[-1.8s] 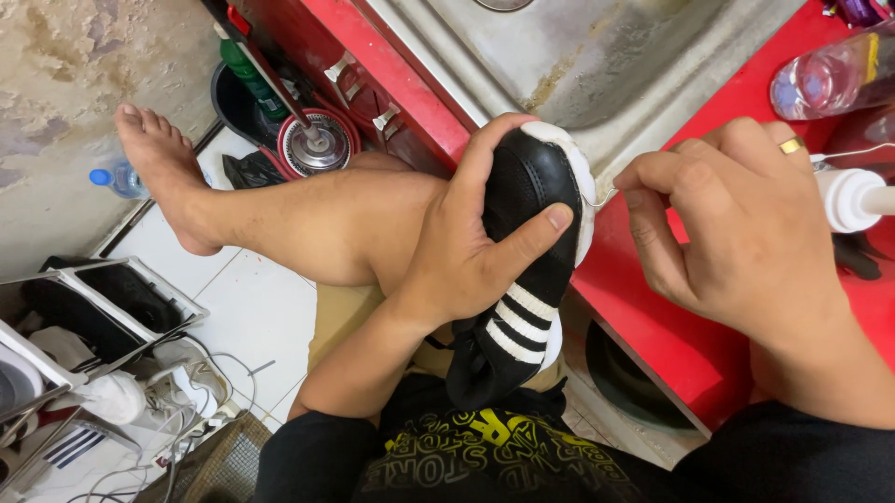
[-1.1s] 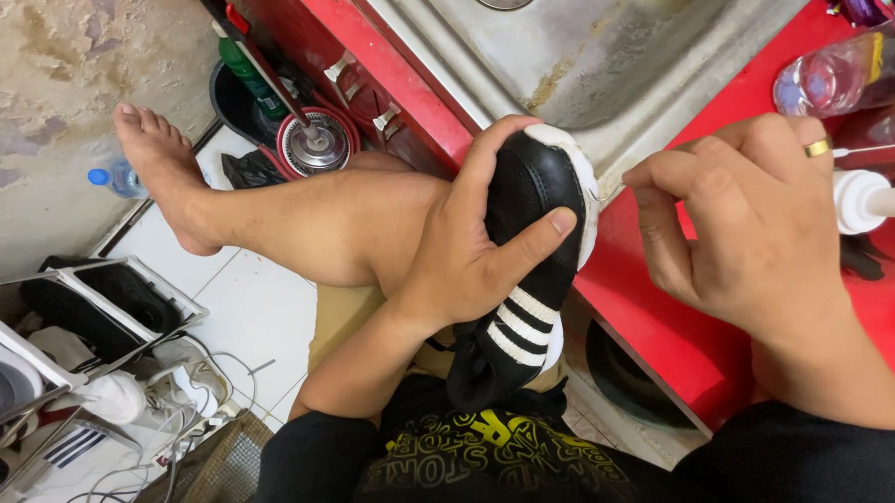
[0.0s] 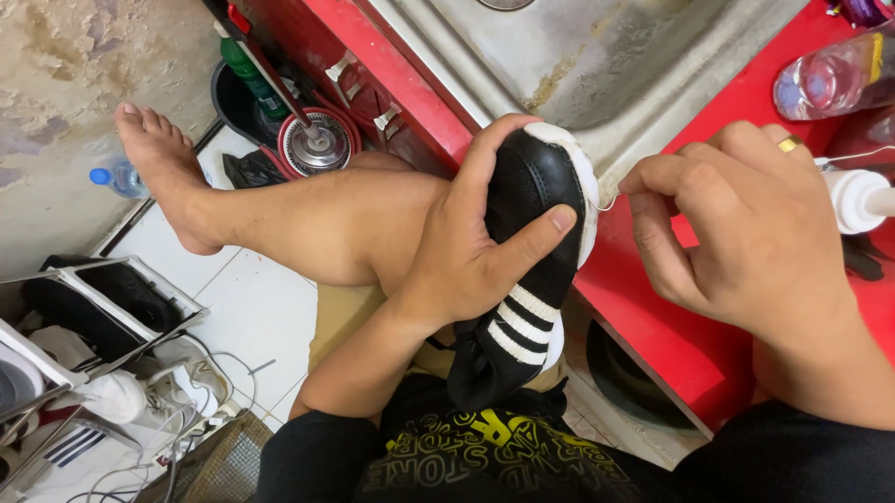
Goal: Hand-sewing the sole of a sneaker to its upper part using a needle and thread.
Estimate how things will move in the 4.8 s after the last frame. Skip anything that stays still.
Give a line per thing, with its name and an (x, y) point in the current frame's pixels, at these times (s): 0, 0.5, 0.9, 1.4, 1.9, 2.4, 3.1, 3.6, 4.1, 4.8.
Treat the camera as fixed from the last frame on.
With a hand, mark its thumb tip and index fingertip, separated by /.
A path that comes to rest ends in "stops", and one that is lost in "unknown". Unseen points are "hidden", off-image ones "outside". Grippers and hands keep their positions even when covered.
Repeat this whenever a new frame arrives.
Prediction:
thin double-ended metal hook tool: (751, 170) (752, 169) (751, 169) (758, 166) (724, 179) (723, 179) (723, 180) (705, 185) (699, 178) (711, 184)
right hand: (651, 178)/(646, 180) (653, 172)/(650, 176) (649, 173)/(648, 174) (658, 162)/(659, 162) (612, 193)/(621, 183) (614, 192)/(622, 183) (614, 197)/(620, 185) (589, 201)/(615, 185) (618, 161)/(625, 163) (609, 201)/(622, 169)

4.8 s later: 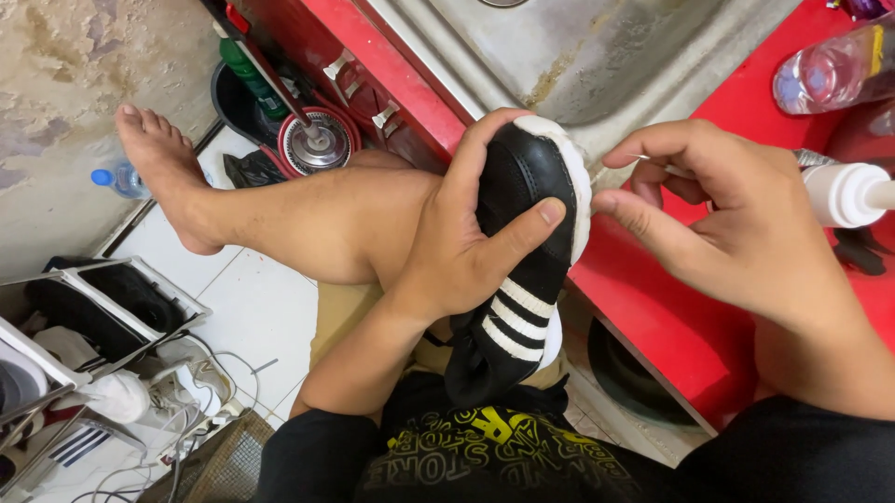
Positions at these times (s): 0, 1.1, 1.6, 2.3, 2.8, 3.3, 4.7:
black sneaker with white stripes: (523, 258) (522, 260) (521, 258) (521, 258) (523, 260) (523, 260) (463, 309)
thin double-ended metal hook tool: (706, 179) (707, 196) (713, 194) (723, 196) (723, 200) (726, 199) (670, 290)
left hand: (551, 205)/(525, 119) (550, 204)/(522, 121) (550, 204)/(521, 118) (550, 205)/(523, 120) (551, 205)/(523, 120) (551, 203)/(522, 118) (463, 245)/(506, 155)
right hand: (604, 197)/(617, 164) (612, 196)/(612, 187) (620, 192)/(620, 186) (629, 194)/(626, 183) (629, 188)/(622, 181) (633, 190)/(630, 182) (573, 287)/(588, 228)

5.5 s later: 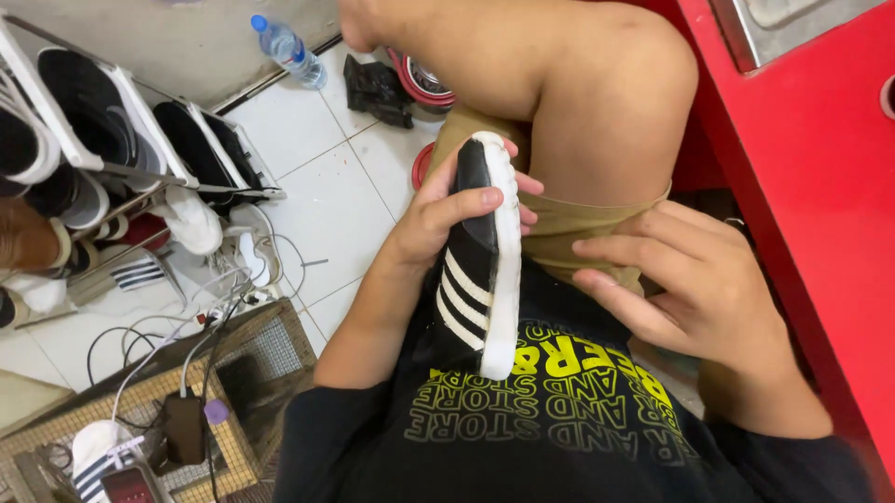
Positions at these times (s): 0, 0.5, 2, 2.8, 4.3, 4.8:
black sneaker with white stripes: (480, 256) (417, 265) (529, 161) (515, 151) (668, 164) (710, 212)
thin double-ended metal hook tool: (722, 160) (620, 227) (618, 150) (597, 148) (844, 143) (876, 167)
left hand: (498, 198)/(510, 153) (415, 190)/(429, 167) (558, 91)/(582, 92) (536, 82)/(579, 92) (702, 86)/(696, 103) (745, 136)/(728, 142)
right hand: (574, 276)/(581, 249) (611, 235)/(608, 226) (592, 140)/(596, 138) (571, 141)/(576, 132) (740, 163)/(748, 152) (766, 203)/(778, 189)

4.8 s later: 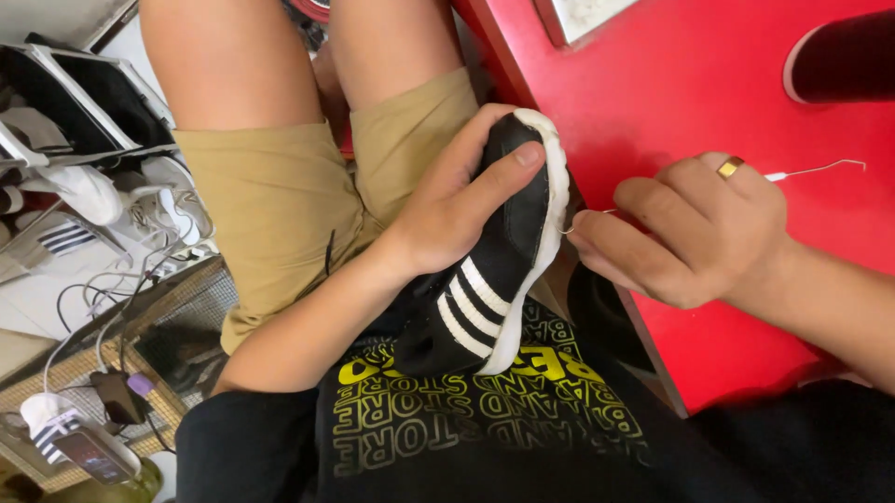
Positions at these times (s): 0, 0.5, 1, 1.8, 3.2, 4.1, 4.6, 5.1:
black sneaker with white stripes: (503, 247) (562, 285) (558, 297) (572, 321) stops
thin double-ended metal hook tool: (710, 190) (718, 215) (713, 240) (743, 226) (743, 230) (746, 222) (745, 233) (743, 225)
left hand: (535, 148)/(542, 141) (584, 204)/(561, 181) (586, 216)/(583, 191) (604, 251)/(585, 217) (609, 262)/(579, 208) stops
right hand: (581, 229)/(593, 214) (613, 224)/(630, 211) (617, 249)/(635, 244) (625, 243)/(642, 234) (626, 242)/(638, 233) (639, 222)/(655, 222) (627, 244)/(641, 233) (626, 235)/(642, 227)

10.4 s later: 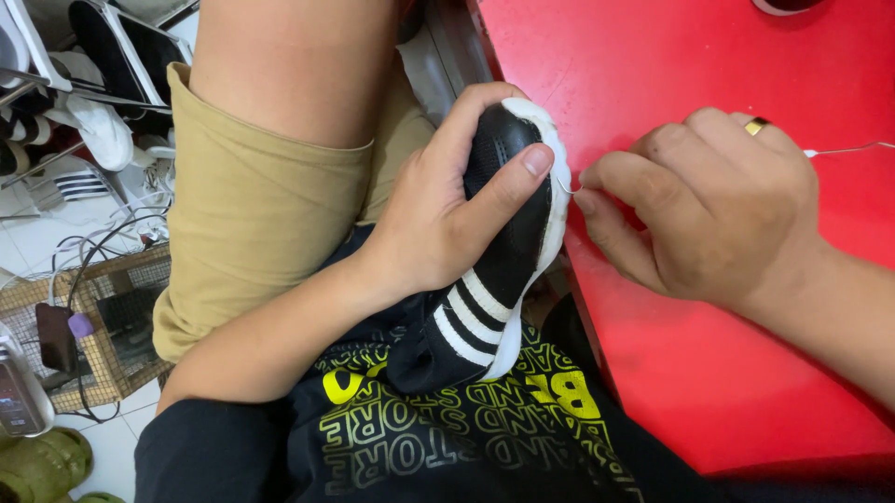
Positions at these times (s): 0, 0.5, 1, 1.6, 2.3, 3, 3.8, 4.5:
thin double-ended metal hook tool: (724, 166) (725, 164) (725, 162) (718, 169) (712, 164) (681, 176) (704, 166) (685, 175)
right hand: (587, 178)/(608, 159) (591, 174)/(611, 154) (591, 173)/(609, 156) (575, 199)/(574, 148) (600, 189)/(599, 174) (589, 183)/(601, 182) (578, 208)/(592, 188) (580, 208)/(583, 190)

